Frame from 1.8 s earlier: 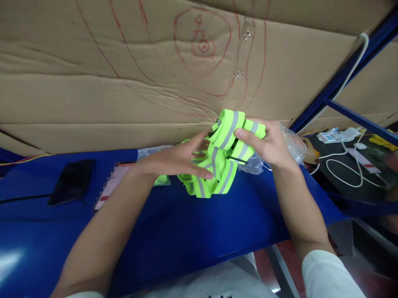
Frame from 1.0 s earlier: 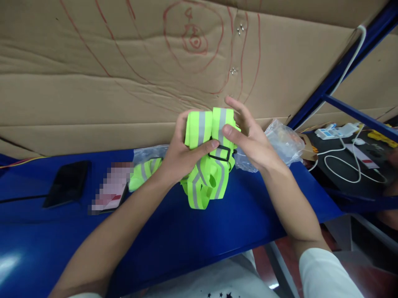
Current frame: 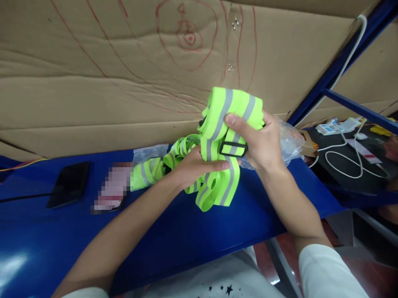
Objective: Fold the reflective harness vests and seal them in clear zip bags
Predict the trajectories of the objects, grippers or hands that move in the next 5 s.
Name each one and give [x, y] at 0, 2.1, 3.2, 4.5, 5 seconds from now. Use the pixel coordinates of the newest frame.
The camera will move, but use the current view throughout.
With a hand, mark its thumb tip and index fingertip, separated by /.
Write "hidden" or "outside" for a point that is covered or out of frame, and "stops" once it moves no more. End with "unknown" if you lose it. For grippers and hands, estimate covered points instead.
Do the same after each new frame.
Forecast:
neon reflective harness vest: [227, 139] [221, 153] [205, 154] [202, 147] [202, 139]
left hand: [233, 165]/[229, 148] [219, 175]/[222, 148] [217, 156]/[218, 143] [199, 137]/[213, 135] [212, 156]/[209, 120]
right hand: [223, 116]/[224, 118] [215, 141]/[217, 131] [225, 134]/[214, 103] [213, 159]/[192, 141] [203, 155]/[203, 108]

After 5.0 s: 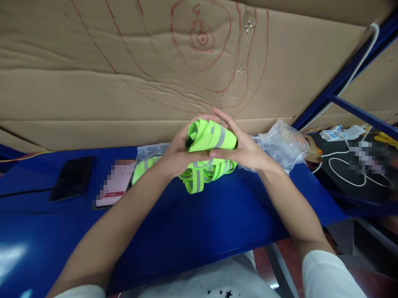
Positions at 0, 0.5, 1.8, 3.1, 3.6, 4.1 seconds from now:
neon reflective harness vest: [210, 139] [212, 139] [167, 173] [181, 176] [183, 175] [170, 173]
left hand: [220, 157]/[217, 121] [217, 157]/[216, 117] [167, 169]/[174, 156] [180, 172]/[189, 167] [181, 173]/[189, 166] [169, 166]/[178, 160]
right hand: [211, 156]/[212, 108] [207, 151]/[206, 140] [206, 178]/[207, 180] unknown

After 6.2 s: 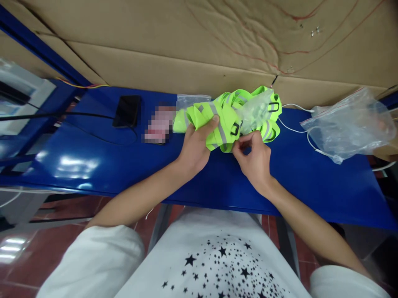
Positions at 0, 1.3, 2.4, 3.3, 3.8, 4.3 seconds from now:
neon reflective harness vest: [215, 124] [233, 146] [243, 158] [256, 163] [253, 162] [247, 155]
clear zip bag: [255, 113] [246, 123] [249, 131] [236, 166] [239, 168] [234, 165]
left hand: [222, 114]/[219, 112] [235, 147]/[245, 136] [234, 160]/[252, 153] [258, 175]/[239, 163] [262, 179]/[263, 144] [265, 172]/[264, 128]
right hand: [235, 142]/[240, 143] [258, 138]/[257, 129] [238, 170]/[241, 149] [255, 166]/[251, 151] [248, 161]/[250, 151] [263, 162]/[257, 147]

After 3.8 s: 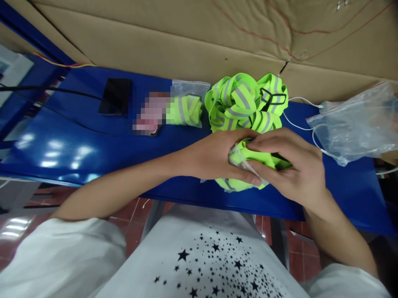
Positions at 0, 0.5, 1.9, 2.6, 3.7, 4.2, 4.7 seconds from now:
neon reflective harness vest: [252, 164] [245, 156] [216, 166] [214, 169] [220, 198] [221, 183] [210, 196]
clear zip bag: [236, 168] [231, 165] [216, 162] [215, 164] [221, 196] [221, 179] [211, 191]
left hand: [261, 183]/[265, 143] [265, 177]/[268, 125] [244, 166]/[243, 144] [232, 141]/[234, 145] [243, 196]/[245, 185] [239, 165]/[243, 167] [241, 183]/[242, 183]
right hand: [246, 162]/[250, 151] [263, 164]/[258, 147] [245, 175]/[233, 164] [249, 174]/[245, 146] [238, 170]/[233, 159] [245, 166]/[248, 163] [259, 157]/[253, 154]

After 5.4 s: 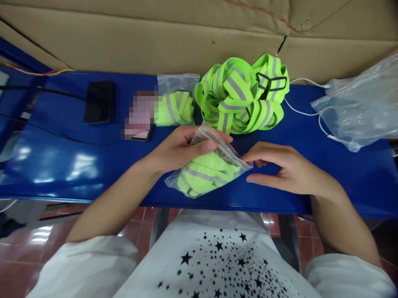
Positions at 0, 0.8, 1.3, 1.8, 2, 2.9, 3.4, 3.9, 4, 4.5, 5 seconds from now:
neon reflective harness vest: [206, 171] [214, 165] [213, 170] [215, 164] [215, 164] [218, 173] [223, 175] [221, 176] [220, 176] [222, 178] [222, 180]
clear zip bag: [208, 164] [214, 157] [213, 163] [215, 158] [215, 158] [218, 165] [223, 168] [220, 169] [220, 169] [221, 171] [221, 174]
left hand: [223, 142]/[230, 142] [209, 119]/[225, 132] [221, 130]/[233, 138] [210, 122]/[224, 129] [208, 120]/[222, 127] [216, 132]/[234, 135] [228, 144]/[237, 147] [229, 139]/[236, 153] [228, 138]/[235, 153] [229, 141]/[236, 153] [230, 144]/[238, 152]
right hand: [251, 177]/[245, 169] [253, 155]/[253, 156] [244, 160]/[247, 162] [247, 156]/[248, 154] [250, 155]/[250, 157] [249, 157]/[251, 158] [253, 159]/[252, 157] [250, 156]/[251, 158] [250, 158]/[250, 157] [251, 161]/[251, 160] [248, 162]/[250, 161]

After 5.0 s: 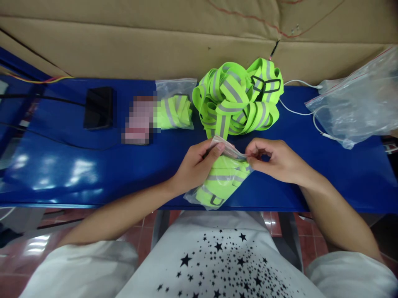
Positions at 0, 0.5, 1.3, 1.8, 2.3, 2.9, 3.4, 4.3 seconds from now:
neon reflective harness vest: [221, 180] [224, 183] [222, 186] [225, 193] [311, 113] [336, 107] stops
clear zip bag: [220, 175] [222, 178] [221, 182] [223, 191] [316, 108] [340, 106] stops
neon reflective harness vest: [238, 96] [238, 96] [238, 96] [238, 96] [238, 96] [241, 94] [234, 66] [253, 114]
left hand: [227, 144]/[236, 152] [230, 148]/[236, 154] [229, 152]/[229, 155] [227, 153]/[232, 161] [216, 141]/[219, 126] [235, 57]/[233, 44] unknown
right hand: [246, 162]/[248, 161] [242, 161]/[243, 159] [236, 160]/[239, 161] [235, 163]/[236, 162] [353, 93]/[347, 98] [300, 103]/[313, 82] [244, 135]/[279, 75] [325, 105]/[361, 66]

